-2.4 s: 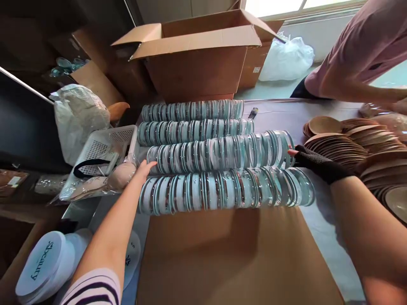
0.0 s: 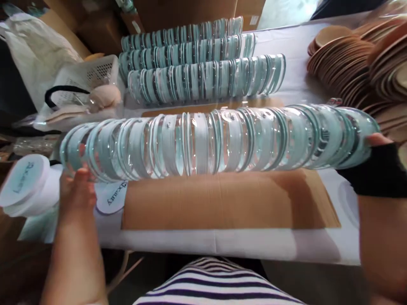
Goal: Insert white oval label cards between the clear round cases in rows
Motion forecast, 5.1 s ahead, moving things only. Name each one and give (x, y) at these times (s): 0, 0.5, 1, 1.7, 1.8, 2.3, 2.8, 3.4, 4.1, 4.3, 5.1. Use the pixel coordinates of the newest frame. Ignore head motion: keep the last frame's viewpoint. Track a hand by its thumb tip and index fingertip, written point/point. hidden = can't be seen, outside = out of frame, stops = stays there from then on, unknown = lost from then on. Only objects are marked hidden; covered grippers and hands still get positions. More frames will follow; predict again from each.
long row of clear round cases: (216, 141) (241, 186) (230, 200) (225, 205) (230, 200) (228, 195) (224, 202) (230, 204) (235, 202) (235, 202) (246, 198)

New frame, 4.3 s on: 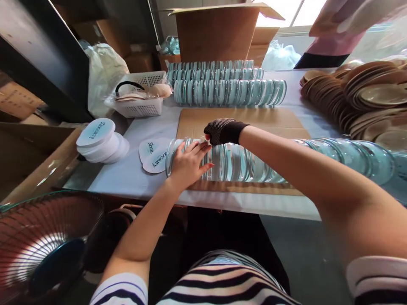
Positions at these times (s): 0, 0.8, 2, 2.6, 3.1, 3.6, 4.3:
long row of clear round cases: (261, 164) (268, 158) (268, 159) (266, 164) (263, 160) (263, 161) (262, 157)
left hand: (212, 164)/(213, 147) (214, 162)/(216, 147) (227, 162)/(232, 149) (254, 167)/(254, 149) (254, 168)/(254, 149) (251, 166)/(253, 149) (264, 166)/(265, 145)
right hand: (213, 141)/(208, 139) (238, 164)/(233, 159) (233, 185)/(228, 184) (253, 139)/(243, 134) (251, 141)/(239, 139) (255, 139)/(245, 139) (285, 150)/(279, 145)

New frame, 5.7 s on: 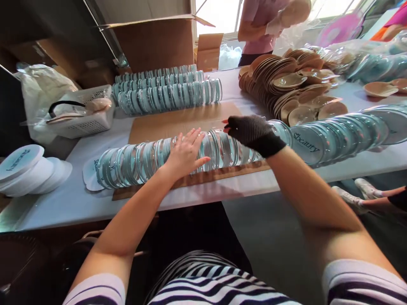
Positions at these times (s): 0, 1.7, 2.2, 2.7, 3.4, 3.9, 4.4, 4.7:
long row of clear round cases: (207, 151) (266, 149) (266, 149) (190, 150) (186, 156) (181, 155) stops

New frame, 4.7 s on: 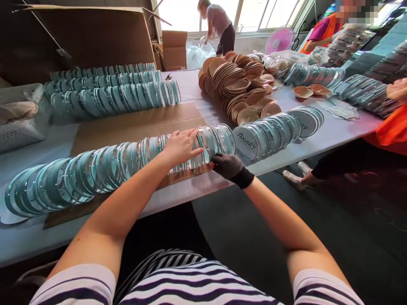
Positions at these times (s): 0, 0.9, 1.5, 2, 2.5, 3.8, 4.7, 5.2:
long row of clear round cases: (134, 161) (148, 160) (140, 160) (136, 159) stops
left hand: (203, 148)/(199, 131) (215, 150)/(214, 130) (216, 152)/(214, 131) (175, 168)/(176, 153) outside outside outside outside
right hand: (213, 163)/(212, 162) (213, 119)/(215, 122) (229, 164)/(226, 164) (232, 168)/(230, 173) (139, 195)/(135, 198) (27, 227)/(28, 213) (22, 226)/(24, 217) (19, 225)/(20, 222)

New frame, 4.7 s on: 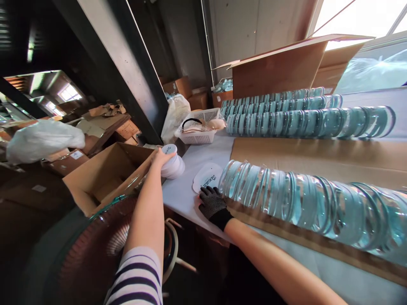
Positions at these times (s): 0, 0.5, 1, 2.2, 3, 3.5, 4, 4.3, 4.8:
bunch of white oval label cards: (169, 150) (163, 140) (208, 203) hidden hidden outside outside outside outside
left hand: (175, 153)/(161, 148) (167, 145)/(155, 142) (235, 230)/(193, 200) unknown
right hand: (200, 204)/(199, 196) (200, 203)/(198, 200) (222, 209)/(213, 195) unknown

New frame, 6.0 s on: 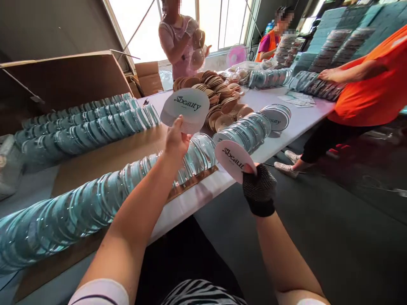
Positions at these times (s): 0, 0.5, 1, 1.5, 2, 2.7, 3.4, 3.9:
bunch of white oval label cards: (185, 109) (189, 122) (187, 120) (190, 121) (190, 123) (182, 130) (171, 128) (170, 130)
white oval label card: (235, 161) (227, 158) (209, 151) (209, 152) hidden hidden hidden hidden
white oval label card: hidden hidden hidden hidden hidden (240, 109) (209, 162) (202, 153)
left hand: (181, 118)/(180, 112) (186, 125)/(183, 118) (185, 123)/(182, 118) (188, 124)/(184, 119) (189, 124)/(187, 119) (178, 138)/(176, 132) (168, 131)/(166, 126) (169, 131)/(166, 128)
right hand: (244, 167)/(245, 169) (236, 158)/(233, 159) (212, 149)/(216, 148) (211, 152)/(212, 154) (206, 153)/(206, 158) (233, 132)/(237, 124) (214, 161)/(220, 158) (199, 157)/(204, 156)

